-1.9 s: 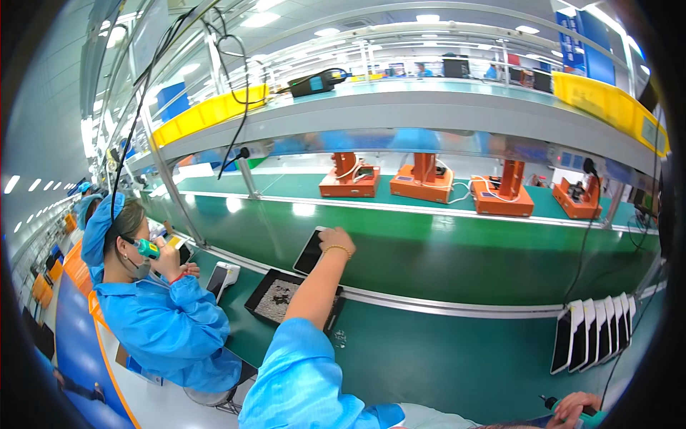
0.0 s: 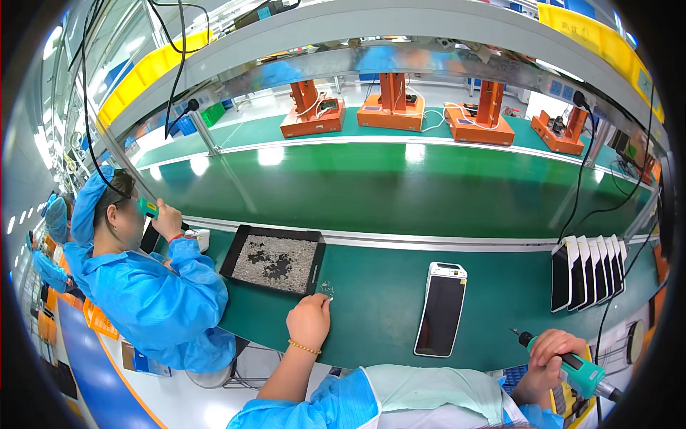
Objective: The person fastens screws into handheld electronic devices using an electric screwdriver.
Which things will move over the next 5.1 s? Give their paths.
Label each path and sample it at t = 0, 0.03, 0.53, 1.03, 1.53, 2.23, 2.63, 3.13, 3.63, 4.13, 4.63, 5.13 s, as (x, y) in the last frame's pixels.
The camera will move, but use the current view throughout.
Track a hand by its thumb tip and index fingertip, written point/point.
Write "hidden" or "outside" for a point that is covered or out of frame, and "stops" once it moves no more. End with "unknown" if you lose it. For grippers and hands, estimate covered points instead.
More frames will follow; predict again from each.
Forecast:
teal electric screwdriver: (570, 367) (571, 366) (572, 366) (574, 363) (569, 359) (552, 316) (545, 317) (538, 320) (536, 286) (532, 274) (526, 272) (524, 271)
tiny metal screw: hidden hidden (322, 299) (387, 311) (425, 307) (447, 321) (449, 321) (452, 311) (461, 267) (463, 258) stops
left hand: (327, 301)/(323, 300) (327, 302)/(324, 301) (321, 304)/(316, 304) (379, 307)/(382, 306) (417, 305)/(418, 303) (440, 323)/(441, 317) (441, 325)/(440, 320) (442, 324)/(441, 317) (431, 319)/(419, 284) (437, 321)/(418, 279) (437, 310)/(434, 272) unknown
right hand: (554, 361)/(561, 347) (555, 360)/(561, 346) (549, 359)/(557, 343) (553, 358)/(559, 345) (536, 357)/(547, 340) (514, 332)/(521, 311) (508, 332)/(515, 313) (501, 335)/(506, 315) (501, 293)/(508, 277) (490, 274)/(499, 260) (483, 275)/(493, 260) unknown

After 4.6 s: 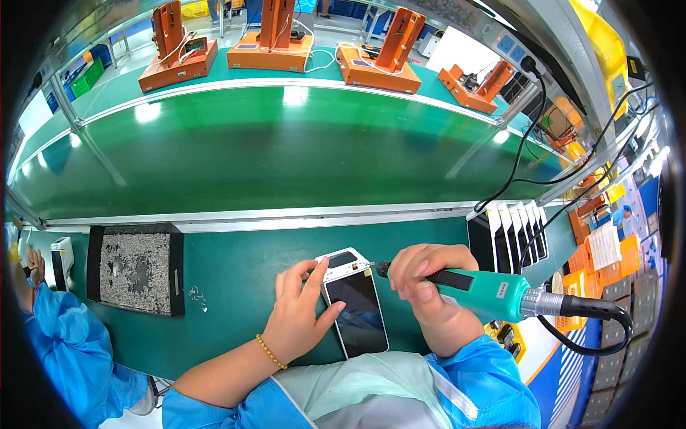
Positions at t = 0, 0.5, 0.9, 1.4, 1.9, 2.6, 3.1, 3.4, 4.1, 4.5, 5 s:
teal electric screwdriver: (472, 289) (469, 288) (468, 288) (470, 289) (463, 297) (518, 325) (522, 324) (526, 324) (516, 323) (511, 314) (498, 317)
tiny metal screw: hidden hidden hidden hidden hidden hidden hidden (200, 302) (356, 308) (359, 311) (363, 314)

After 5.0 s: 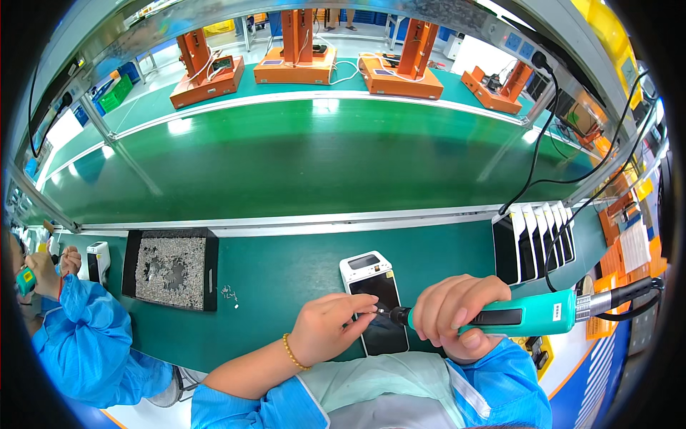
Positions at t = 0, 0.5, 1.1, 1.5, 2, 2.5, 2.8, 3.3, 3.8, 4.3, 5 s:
teal electric screwdriver: (499, 316) (495, 298) (461, 301) (455, 308) (456, 295) (507, 308) (536, 314) (518, 317) (524, 315) (524, 331) (518, 323)
tiny metal screw: (378, 311) (379, 276) (363, 267) (363, 268) (363, 266) hidden hidden hidden hidden hidden hidden
tiny metal screw: hidden hidden hidden hidden hidden hidden hidden hidden (256, 301) (358, 307) (369, 318)
left hand: (370, 317)/(373, 302) (361, 303)/(353, 271) (367, 297)/(358, 265) (368, 298)/(361, 266) (368, 298)/(363, 266) (354, 305)/(340, 270) (253, 316)/(246, 309) (244, 299)/(237, 299) (251, 300)/(247, 300) (348, 311)/(344, 295) (360, 321)/(354, 307)
right hand: (457, 346)/(463, 318) (444, 311)/(453, 285) (405, 305)/(418, 285) (398, 307)/(412, 289) (391, 297)/(409, 292) (469, 325)/(473, 278) (518, 331)/(521, 290) (510, 341)/(511, 306) (519, 336)/(519, 302) (496, 354)/(492, 325) (484, 345)/(480, 324)

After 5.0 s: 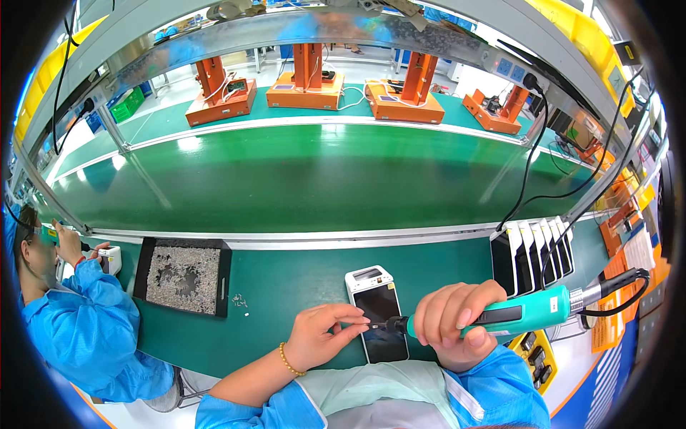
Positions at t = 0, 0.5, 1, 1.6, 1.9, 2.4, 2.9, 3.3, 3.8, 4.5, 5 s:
teal electric screwdriver: (502, 316) (497, 319) (492, 315) (451, 297) (435, 288) (431, 292) (431, 295) (426, 296) (483, 296) (553, 386) (549, 385)
white handheld terminal with black screen: (377, 315) (377, 315) (377, 315) (380, 315) (377, 313) (376, 313) (374, 313) (372, 312) (374, 318) (454, 292) (485, 252)
tiny metal screw: (371, 325) (372, 326) (369, 323) (351, 285) (339, 282) (336, 280) (336, 281) (338, 282) hidden hidden hidden
left hand: (363, 328)/(357, 314) (363, 328)/(360, 315) (364, 329)/(363, 310) (365, 313)/(359, 276) (366, 313)/(360, 276) (366, 314)/(362, 276) (367, 313)/(361, 277) (367, 314)/(361, 277) (367, 314)/(359, 276) (427, 294)/(433, 278) (464, 241)/(468, 242)
right hand: (472, 337)/(467, 318) (464, 343)/(461, 321) (461, 338)/(455, 316) (397, 303)/(403, 285) (388, 295)/(394, 278) (381, 300)/(389, 281) (379, 302)/(389, 286) (369, 299)/(388, 297) (431, 303)/(440, 275) (535, 374)/(541, 367) (534, 376)/(539, 373)

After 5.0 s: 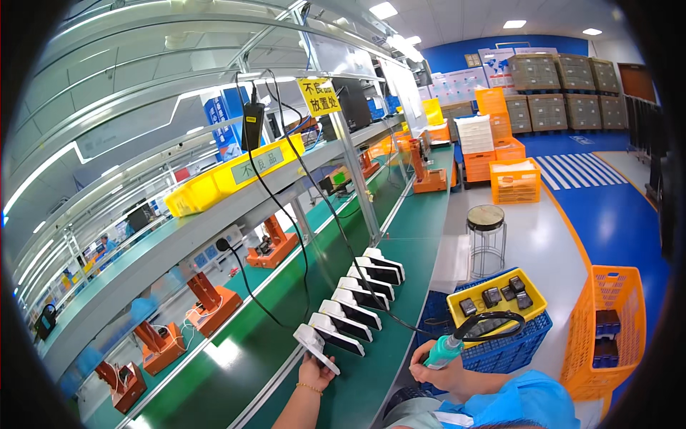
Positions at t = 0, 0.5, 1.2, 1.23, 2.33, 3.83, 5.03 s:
teal electric screwdriver: (443, 352) (436, 353) (258, 411) (252, 411) (267, 414) stops
white handheld terminal with black screen: (317, 350) (326, 350) stops
left hand: (312, 353)/(318, 350) (327, 343)/(322, 350) (274, 425)/(264, 414) (270, 428)/(260, 418) (256, 423)/(260, 419) stops
right hand: (411, 371)/(414, 364) (409, 370)/(411, 364) (276, 417)/(279, 410) (270, 420)/(273, 413) (256, 417)/(260, 421) stops

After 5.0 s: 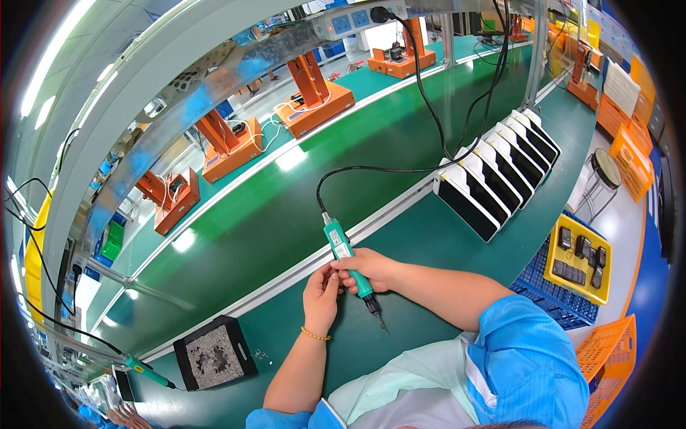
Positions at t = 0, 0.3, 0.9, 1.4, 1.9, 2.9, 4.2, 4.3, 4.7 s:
left hand: (334, 274)/(336, 264) (333, 274)/(336, 265) (341, 268)/(343, 257) stops
right hand: (335, 263)/(337, 268) (333, 263)/(334, 269) (344, 257)/(345, 261) stops

